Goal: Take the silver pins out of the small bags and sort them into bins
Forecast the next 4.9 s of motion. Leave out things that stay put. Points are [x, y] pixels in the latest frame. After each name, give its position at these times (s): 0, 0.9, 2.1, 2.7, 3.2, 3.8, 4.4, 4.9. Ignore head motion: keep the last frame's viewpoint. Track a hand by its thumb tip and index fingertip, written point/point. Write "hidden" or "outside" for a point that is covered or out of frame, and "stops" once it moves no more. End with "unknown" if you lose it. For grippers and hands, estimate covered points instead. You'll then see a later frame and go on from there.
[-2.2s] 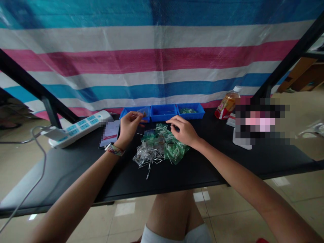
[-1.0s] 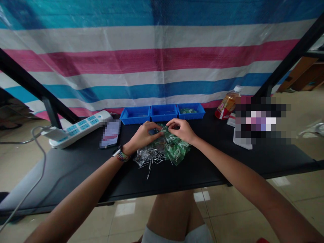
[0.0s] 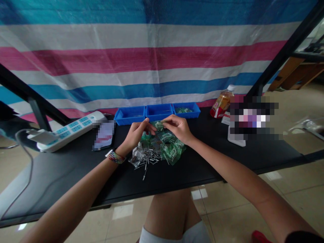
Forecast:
small green plastic bag: [158, 126] [164, 117] [184, 110] [184, 110] [184, 110] [184, 110] [184, 110] hidden
small green plastic bag: hidden hidden [158, 129] [159, 128] [158, 124] [157, 126] [163, 119] [181, 111]
left hand: [151, 119]/[153, 132] [155, 124]/[154, 123] [152, 128]/[156, 127] [153, 128]/[156, 127] [154, 124]/[153, 123] [153, 121]/[154, 132] [154, 124]/[154, 127] [151, 128]/[154, 125]
right hand: [162, 124]/[161, 124] [170, 116]/[170, 117] [167, 128]/[160, 126] [169, 127]/[161, 125] [162, 126]/[164, 125] [164, 126]/[160, 128] [168, 118]/[169, 117] [182, 112]/[182, 112]

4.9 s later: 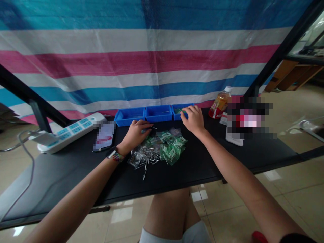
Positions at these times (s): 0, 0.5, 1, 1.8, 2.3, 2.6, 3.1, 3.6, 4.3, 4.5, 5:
silver pin: [155, 128] [154, 131] [159, 129] [160, 126] [166, 112] stops
small clear plastic bag: hidden hidden hidden hidden hidden hidden [174, 130] [161, 128] [156, 130] [156, 127] [137, 114]
left hand: [150, 129]/[154, 126] [152, 130]/[151, 130] [158, 130]/[157, 130] [157, 128]/[155, 128] [153, 126]/[152, 125] [155, 132]/[157, 130] [155, 130]/[157, 128] [162, 131]/[160, 130] [154, 122]/[156, 140] [158, 126]/[158, 131] [135, 111]/[132, 114]
right hand: [181, 113]/[181, 113] [169, 124]/[165, 127] [160, 130]/[159, 130] [162, 127]/[165, 126] [171, 116]/[168, 115] [172, 125]/[169, 126] [173, 126]/[173, 124] [164, 125]/[165, 122] [160, 131]/[159, 130] [162, 130]/[159, 132] [168, 125]/[165, 125]

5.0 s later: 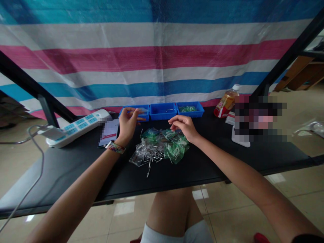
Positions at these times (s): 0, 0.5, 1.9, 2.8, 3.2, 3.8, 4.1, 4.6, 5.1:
small green plastic bag: hidden [170, 132] [162, 125] [191, 100] [187, 108] [187, 108] [187, 108] [187, 108] hidden
small clear plastic bag: hidden hidden hidden hidden hidden [171, 123] [160, 128] [164, 128] [163, 125]
left hand: [139, 108]/[136, 111] [137, 112]/[137, 105] [157, 119]/[161, 132] [157, 122]/[159, 127] [157, 130]/[161, 129] [162, 128]/[164, 126] [164, 128]/[162, 129] [161, 122]/[160, 133] [162, 125]/[160, 129]
right hand: [172, 123]/[169, 123] [170, 135]/[164, 129] [166, 126]/[164, 126] [191, 103]/[190, 102] [182, 118]/[179, 115] [173, 121]/[171, 122] [163, 128]/[162, 126] [167, 126]/[166, 126] [164, 127]/[165, 124]

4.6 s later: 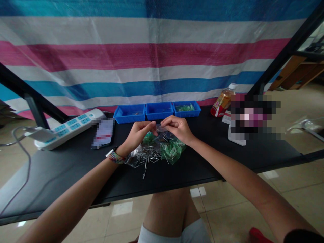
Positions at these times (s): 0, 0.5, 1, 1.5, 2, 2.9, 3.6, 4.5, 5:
small clear plastic bag: [159, 129] [158, 125] [163, 110] [163, 110] [163, 110] hidden hidden hidden hidden
small clear plastic bag: [175, 130] [175, 130] [175, 130] [175, 130] [174, 124] [157, 127] [158, 126] hidden hidden
left hand: [157, 122]/[156, 133] [158, 125]/[157, 129] [156, 124]/[156, 128] [158, 130]/[161, 128] [158, 127]/[160, 125] [156, 122]/[157, 136] [157, 125]/[155, 126] [163, 110]/[155, 107] [156, 105]/[154, 104]
right hand: [163, 126]/[163, 127] [161, 127]/[162, 124] [173, 111]/[172, 103] [177, 126]/[175, 127] [176, 125]/[178, 122] [162, 128]/[161, 129] [162, 127]/[163, 123] [166, 128]/[164, 128] [166, 127]/[164, 128]

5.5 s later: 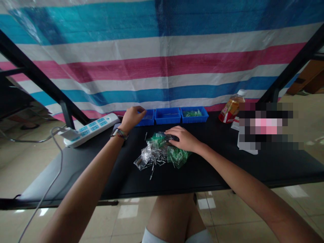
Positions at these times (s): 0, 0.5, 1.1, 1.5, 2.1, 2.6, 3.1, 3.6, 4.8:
small clear plastic bag: hidden hidden [169, 131] [166, 131] [169, 130] [146, 113] [145, 117] hidden hidden
left hand: [146, 112]/[146, 112] [145, 116]/[148, 114] [169, 130]/[165, 132] [167, 127]/[167, 136] [169, 131]/[168, 129] [144, 113]/[141, 113] [146, 119]/[146, 117] [160, 132]/[161, 135] [163, 124]/[163, 138]
right hand: [170, 140]/[164, 135] [174, 133]/[169, 132] [169, 131]/[172, 129] [170, 131]/[171, 132] [170, 130]/[173, 129] [175, 130]/[172, 127] [169, 140]/[166, 138] [169, 139]/[164, 137] [168, 131]/[171, 132]

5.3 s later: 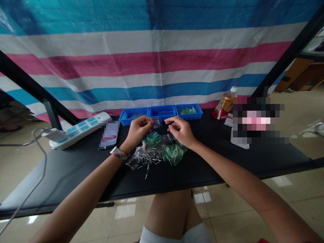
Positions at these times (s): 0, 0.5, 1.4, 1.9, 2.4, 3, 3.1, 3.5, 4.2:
small clear plastic bag: [156, 123] [138, 115] [138, 115] hidden hidden hidden hidden hidden hidden
left hand: [156, 123]/[153, 124] [134, 111]/[134, 109] [163, 128]/[161, 129] [159, 124]/[157, 125] [159, 125]/[157, 125] [160, 125]/[158, 132] [160, 126]/[158, 132] [162, 128]/[158, 129] [161, 128]/[159, 128]
right hand: [169, 126]/[164, 123] [167, 133]/[162, 130] [161, 132]/[161, 132] [167, 124]/[169, 124] [167, 125]/[168, 127] [168, 128]/[170, 128] stops

